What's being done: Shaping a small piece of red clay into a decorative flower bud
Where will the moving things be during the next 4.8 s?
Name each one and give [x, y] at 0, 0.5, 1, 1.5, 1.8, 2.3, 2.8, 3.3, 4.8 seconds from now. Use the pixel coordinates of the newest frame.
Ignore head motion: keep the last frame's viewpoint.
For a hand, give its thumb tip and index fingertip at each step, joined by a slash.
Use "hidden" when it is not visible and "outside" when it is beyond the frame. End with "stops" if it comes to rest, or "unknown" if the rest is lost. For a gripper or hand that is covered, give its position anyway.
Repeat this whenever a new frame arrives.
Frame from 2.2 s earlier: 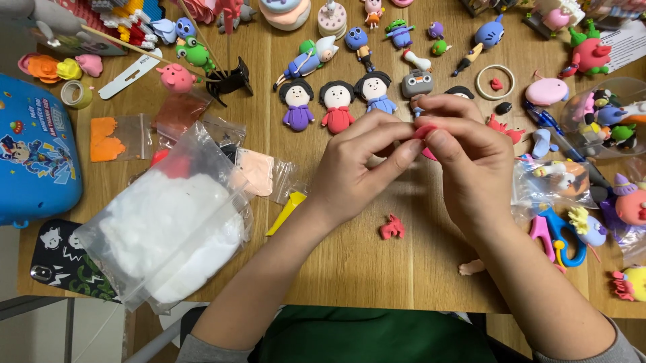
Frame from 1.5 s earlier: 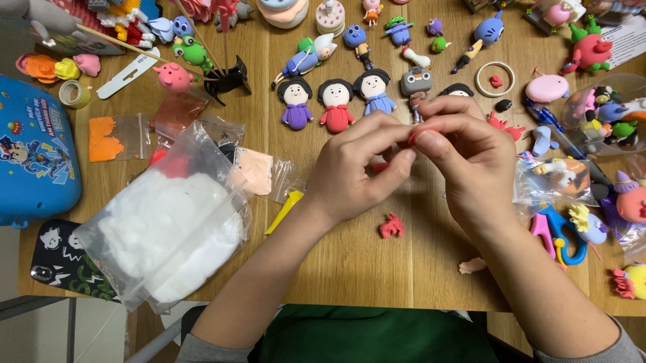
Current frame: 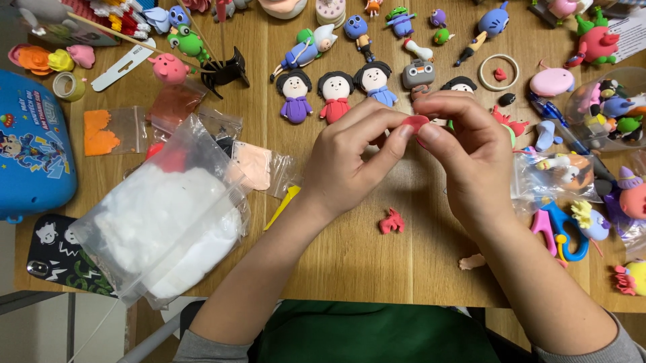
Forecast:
rolled red clay flower bud: [380, 161] [380, 161] [380, 161] [380, 161] [383, 162] [399, 147] [395, 126] [391, 120] [397, 107]
flat red clay petal: [415, 124] [419, 121] [416, 129] [428, 124] [467, 103] [457, 102] [439, 117] [423, 131] [452, 108]
left hand: [407, 126]/[419, 125] [410, 130]/[423, 124] [414, 143]/[419, 131] [407, 139]/[420, 128] [392, 178]/[395, 144] [398, 152]/[412, 130] [398, 130]/[408, 95] [398, 125]/[388, 74] [401, 121]/[377, 68]
right hand: [423, 123]/[423, 106] [428, 119]/[422, 113] [421, 125]/[423, 119] [429, 121]/[428, 116] [463, 105]/[466, 80] [448, 112]/[454, 92] [424, 126]/[438, 111] [406, 136]/[419, 127] [454, 108]/[442, 102]

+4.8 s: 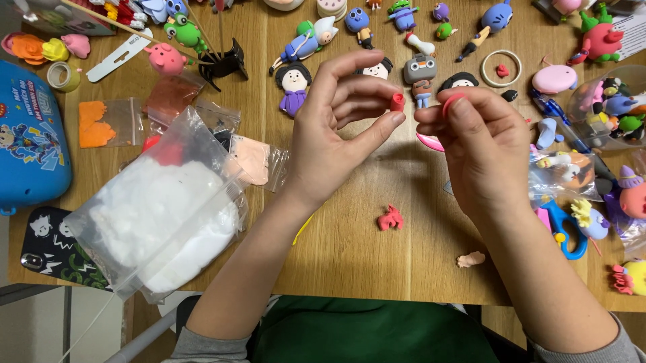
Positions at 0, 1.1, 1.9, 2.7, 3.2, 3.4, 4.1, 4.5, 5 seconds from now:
rolled red clay flower bud: [398, 102] [389, 97] [401, 106] [388, 102] [391, 99] [392, 98] [408, 100] [413, 101] [417, 104]
flat red clay petal: [453, 104] [434, 109] [427, 130] [407, 147] [410, 142] [412, 142] [419, 116] stops
left hand: [402, 117]/[378, 62] [395, 110]/[374, 60] [407, 119]/[387, 70] [394, 111]/[379, 80] [396, 108]/[375, 76] [397, 110]/[376, 78] [402, 115]/[384, 77] [402, 116]/[386, 81] [404, 117]/[392, 85]
right hand: [456, 104]/[443, 98] [437, 106]/[430, 106] [423, 131]/[427, 126] [399, 150]/[408, 142] [402, 145]/[411, 139] [405, 144]/[414, 139] [419, 125]/[428, 99] [419, 129]/[453, 102] [420, 126]/[453, 102]

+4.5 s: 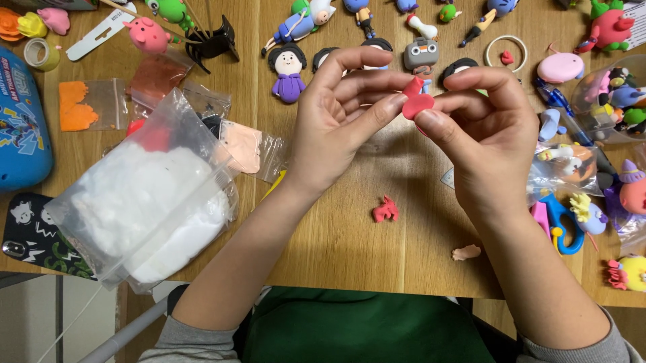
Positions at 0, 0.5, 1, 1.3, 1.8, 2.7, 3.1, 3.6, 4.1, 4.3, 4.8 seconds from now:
rolled red clay flower bud: [414, 87] [418, 89] [420, 90] [421, 90] [424, 95] [417, 101] [416, 101] [426, 95] [425, 97] [426, 99] [425, 102]
left hand: [402, 103]/[385, 64] [404, 104]/[391, 69] [403, 104]/[391, 70] [404, 104]/[392, 71] [412, 109]/[402, 82] [407, 104]/[389, 81] [404, 105]/[379, 68] [412, 108]/[410, 84] [416, 111]/[423, 85] [420, 115]/[426, 88] [412, 111]/[434, 93]
right hand: [419, 118]/[456, 89] [420, 114]/[456, 89] [422, 111]/[455, 91] [422, 110]/[454, 92] [421, 110]/[455, 89] [421, 109]/[441, 98] [422, 106]/[416, 95] [429, 105]/[434, 94] [430, 104]/[435, 91] [433, 105]/[448, 84] [450, 104]/[434, 86]

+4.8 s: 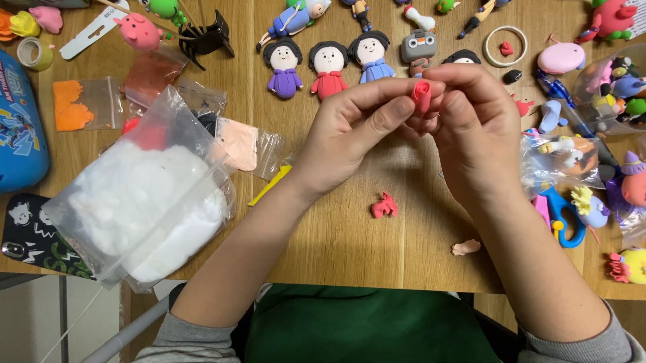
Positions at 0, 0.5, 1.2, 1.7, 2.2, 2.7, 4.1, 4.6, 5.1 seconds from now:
rolled red clay flower bud: [422, 96] [424, 101] [424, 106] [425, 111] [419, 109] [416, 111] [374, 126] stops
irregular red clay lump: [384, 206] [384, 206] [384, 206] [384, 206] [384, 206] [384, 206] [383, 207] [393, 149] [409, 113]
left hand: [409, 105]/[431, 86] [406, 100]/[392, 89] [408, 107]/[406, 86] [424, 125]/[409, 88] [420, 122]/[418, 96] [423, 125]/[423, 93] [378, 129]/[367, 115] [377, 132]/[377, 110] [403, 119]/[414, 97]
right hand: [447, 97]/[432, 79] [426, 106]/[414, 89] [440, 107]/[420, 94] [443, 98]/[406, 109] [435, 106]/[407, 117] [442, 104]/[417, 123] [390, 230]/[373, 195] [388, 161]/[387, 154] [413, 111]/[407, 114]

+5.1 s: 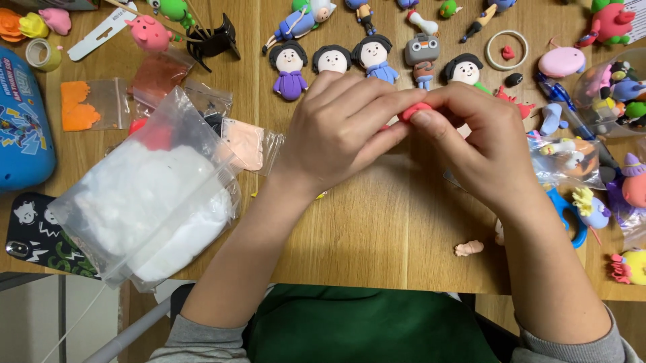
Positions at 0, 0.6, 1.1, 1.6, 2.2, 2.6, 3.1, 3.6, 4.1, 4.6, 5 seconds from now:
irregular red clay lump: [415, 112] [413, 122] [418, 173] [401, 194] stops
small red clay piece: hidden hidden [487, 52] [486, 65] [484, 79] [483, 89] [437, 77] [420, 87] [403, 96] [400, 84] [415, 117]
left hand: [409, 119]/[420, 96] [416, 114]/[416, 105] [428, 171]/[412, 168] [398, 199]/[389, 188] [414, 210]/[404, 177] [443, 138]/[427, 142] [422, 107]/[437, 78] [418, 118]/[431, 83] [407, 101]/[417, 89] [406, 87]/[418, 74] [411, 98]/[422, 136]
right hand: [419, 110]/[412, 114] [419, 114]/[418, 113] [495, 53]/[482, 32] [516, 51]/[474, 82] [477, 68]/[454, 56] [508, 51]/[458, 108] [438, 78]/[417, 73] [429, 104]/[429, 76] [429, 106]/[431, 60] [436, 97]/[432, 75] [406, 123]/[422, 92]

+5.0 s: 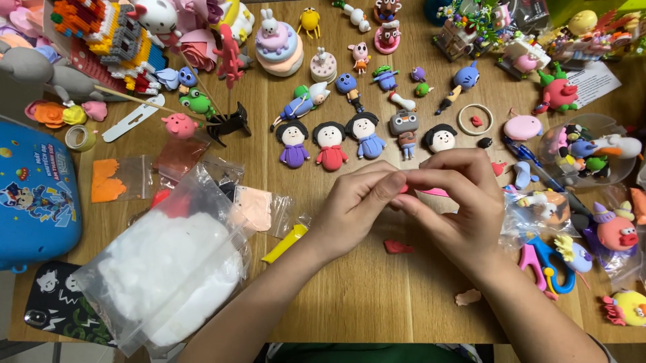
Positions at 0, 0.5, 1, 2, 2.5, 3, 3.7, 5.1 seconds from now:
small red clay piece: [403, 189] hidden hidden [407, 186] [403, 222] [399, 191] [414, 187] [406, 188]
left hand: [398, 174]/[411, 202] [382, 232]/[414, 156] [517, 300]/[534, 297] [394, 198]/[412, 175] [411, 231]/[406, 230] [387, 191]/[387, 217] [404, 202]/[414, 187] [402, 190]/[408, 177]
right hand: [396, 193]/[406, 169] [453, 155]/[437, 161] [445, 161]/[441, 164] [435, 177]/[417, 176] [453, 169]/[435, 175] [406, 193]/[402, 179] [418, 186]/[414, 180] [408, 188]/[404, 176]

